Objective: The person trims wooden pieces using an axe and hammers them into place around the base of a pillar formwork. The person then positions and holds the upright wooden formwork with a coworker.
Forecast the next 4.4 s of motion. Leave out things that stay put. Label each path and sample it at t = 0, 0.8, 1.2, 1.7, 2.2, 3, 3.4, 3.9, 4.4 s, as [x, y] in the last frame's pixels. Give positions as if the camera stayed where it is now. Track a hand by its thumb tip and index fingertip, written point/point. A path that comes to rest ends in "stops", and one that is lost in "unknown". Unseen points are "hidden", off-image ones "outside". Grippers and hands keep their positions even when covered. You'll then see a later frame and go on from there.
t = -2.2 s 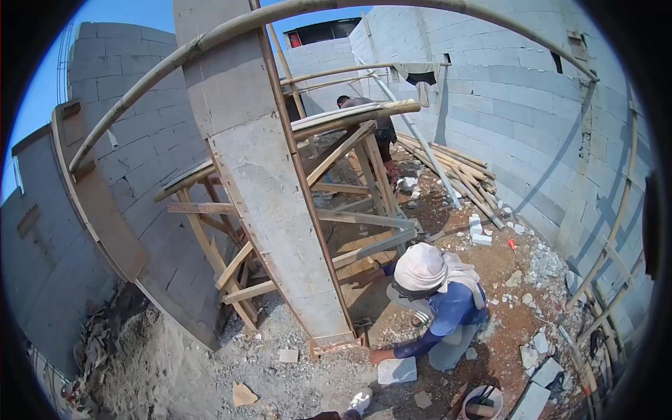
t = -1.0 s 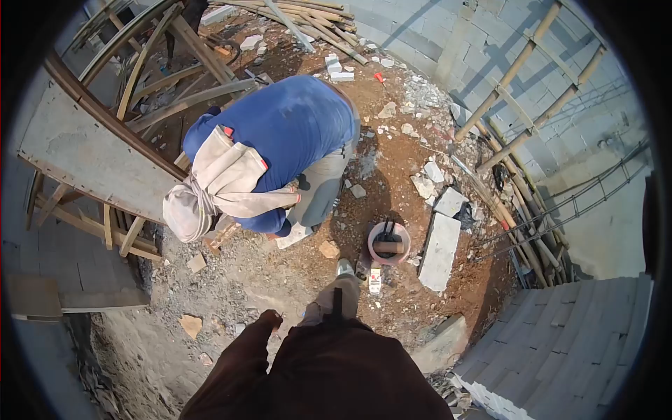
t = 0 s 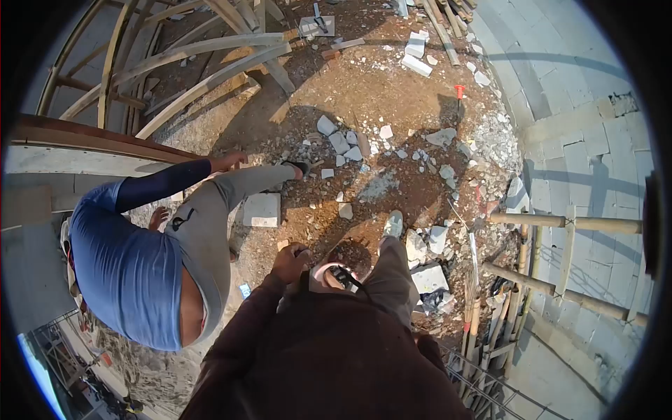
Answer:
axe with taped wooden handle: [382, 313] [428, 123] [314, 58] [272, 74] [259, 96] [235, 134] [231, 122] [226, 114] [227, 116]
small metal nail: hidden hidden hidden [250, 114] [236, 110] hidden hidden hidden [204, 150]
left hand: [308, 257]/[307, 255] [305, 217]/[308, 219] [278, 183]/[282, 188] [251, 114]/[252, 119] [236, 109]/[237, 112] [210, 146]/[208, 148] [208, 148]/[207, 150] stops
right hand: [408, 331]/[407, 336] [440, 140]/[449, 143] [325, 65]/[333, 64] [277, 71]/[287, 69] [263, 98]/[267, 97] [240, 135]/[242, 136] [234, 126]/[235, 123] [230, 117]/[230, 116] [231, 123]/[232, 120]

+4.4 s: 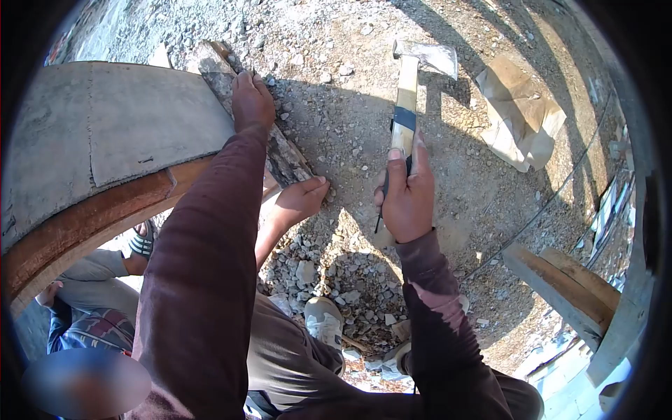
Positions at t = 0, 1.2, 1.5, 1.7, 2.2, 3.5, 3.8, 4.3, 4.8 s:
axe with taped wooden handle: [405, 113] [374, 196] [371, 198] [373, 195] [365, 198] [330, 189] [324, 191] [312, 184] [325, 170]
small metal nail: [252, 73] hidden hidden hidden [267, 160] hidden hidden hidden hidden
left hand: [257, 75]/[253, 76] [285, 151]/[279, 149] [278, 155]/[278, 140] [278, 160]/[283, 148] [277, 160]/[272, 154] [271, 171]/[268, 169] [323, 187]/[331, 194] [326, 185]/[326, 184] [325, 188]/[328, 189]
right hand: [380, 158]/[392, 139] [380, 243]/[387, 206] [375, 246]/[390, 203] [374, 245]/[387, 202] [369, 251]/[376, 222] [339, 236]/[352, 226] [333, 235]/[344, 221] [330, 222]/[346, 216] [340, 216]/[354, 210]

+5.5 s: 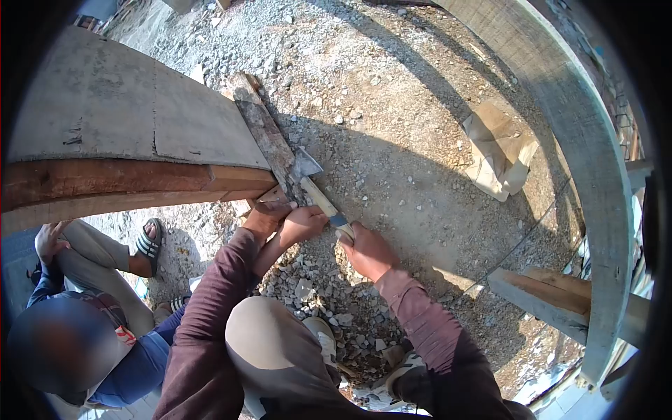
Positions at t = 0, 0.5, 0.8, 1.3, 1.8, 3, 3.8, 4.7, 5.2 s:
axe with taped wooden handle: [324, 205] [312, 198] [323, 200] [367, 170] [345, 171] [306, 217] [298, 151] outside outside
left hand: [328, 215]/[327, 221] [329, 209]/[330, 211] [331, 214]/[328, 215] [331, 214]/[329, 216] [329, 214]/[329, 216] [265, 311]/[273, 313] [265, 326]/[271, 326] unknown
right hand: [345, 231]/[357, 227] [335, 229]/[350, 224] [345, 224]/[359, 222] [374, 211]/[380, 216] [358, 211]/[369, 214] [336, 230]/[349, 225] [347, 218]/[355, 213] [416, 255]/[426, 237] unknown

